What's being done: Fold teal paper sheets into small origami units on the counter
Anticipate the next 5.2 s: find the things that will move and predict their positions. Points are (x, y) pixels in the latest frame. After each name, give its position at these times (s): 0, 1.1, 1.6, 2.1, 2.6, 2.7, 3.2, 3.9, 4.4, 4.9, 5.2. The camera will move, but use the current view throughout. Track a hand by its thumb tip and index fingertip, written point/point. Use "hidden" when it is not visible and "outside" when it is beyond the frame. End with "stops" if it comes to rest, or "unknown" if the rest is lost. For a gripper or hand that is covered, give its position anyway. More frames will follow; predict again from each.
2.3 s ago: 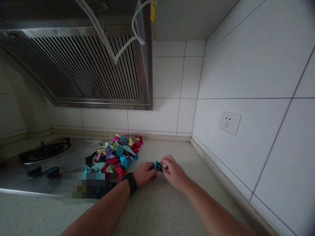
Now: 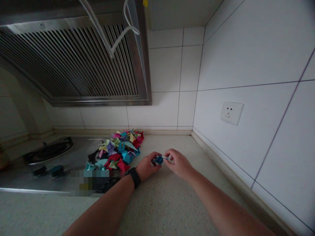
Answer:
left hand: (160, 166)/(161, 156) (160, 164)/(161, 156) (157, 166)/(160, 156) (159, 164)/(160, 156) (159, 164)/(160, 156) (160, 164)/(160, 157) (160, 164)/(160, 157) (159, 160)/(159, 156) (158, 158)/(159, 156) stops

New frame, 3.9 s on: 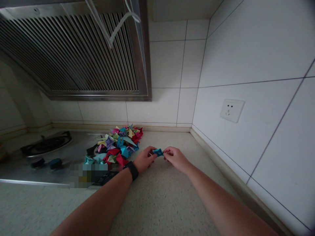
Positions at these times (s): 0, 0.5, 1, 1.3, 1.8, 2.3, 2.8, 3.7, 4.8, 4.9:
left hand: (158, 155)/(157, 151) (156, 153)/(157, 152) (156, 153)/(157, 152) (156, 153)/(157, 152) (156, 152)/(155, 150) (154, 152)/(153, 153) stops

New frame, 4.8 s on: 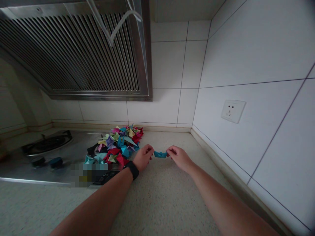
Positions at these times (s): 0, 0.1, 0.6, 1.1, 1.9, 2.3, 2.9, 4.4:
teal origami unit: (160, 155) (160, 155) (160, 153) (161, 152) (159, 153) (159, 155) (160, 156) (161, 163)
left hand: (154, 150)/(153, 153) (154, 151)/(153, 153) (155, 152)/(154, 153) (155, 153)/(154, 153) (157, 156)/(156, 152) (158, 158)/(157, 153) (160, 162)/(160, 154) (162, 169)/(165, 159)
right hand: (168, 151)/(167, 154) (168, 152)/(167, 154) (168, 152)/(167, 153) (168, 153)/(168, 153) (167, 155)/(166, 153) (165, 158)/(163, 153) (165, 160)/(164, 160) (172, 155)/(172, 158)

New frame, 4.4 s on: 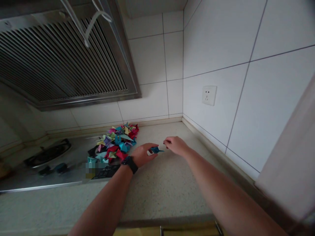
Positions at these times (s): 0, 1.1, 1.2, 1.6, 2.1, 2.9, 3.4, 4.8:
teal origami unit: (155, 150) (122, 140) (119, 139) stops
left hand: (156, 155)/(158, 146) (133, 141)/(134, 131) (140, 144)/(143, 139) (157, 159)/(160, 152) (158, 159)/(159, 152) (159, 154)/(161, 149) (159, 155)/(158, 146) (159, 155)/(158, 146)
right hand: (164, 142)/(165, 145) (164, 144)/(163, 146) (164, 143)/(163, 146) (162, 149)/(163, 151) (161, 151)/(158, 149) (161, 153)/(160, 141) (161, 152)/(163, 142) (162, 153)/(163, 143)

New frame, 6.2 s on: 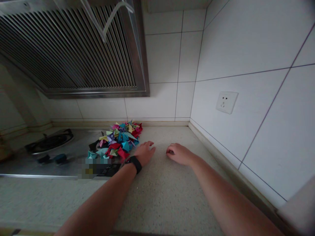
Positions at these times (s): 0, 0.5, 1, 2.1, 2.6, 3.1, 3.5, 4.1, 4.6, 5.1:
left hand: (154, 148)/(154, 145) (162, 160)/(164, 155) stops
right hand: (168, 155)/(167, 154) (167, 154)/(165, 153) (166, 156)/(163, 153) stops

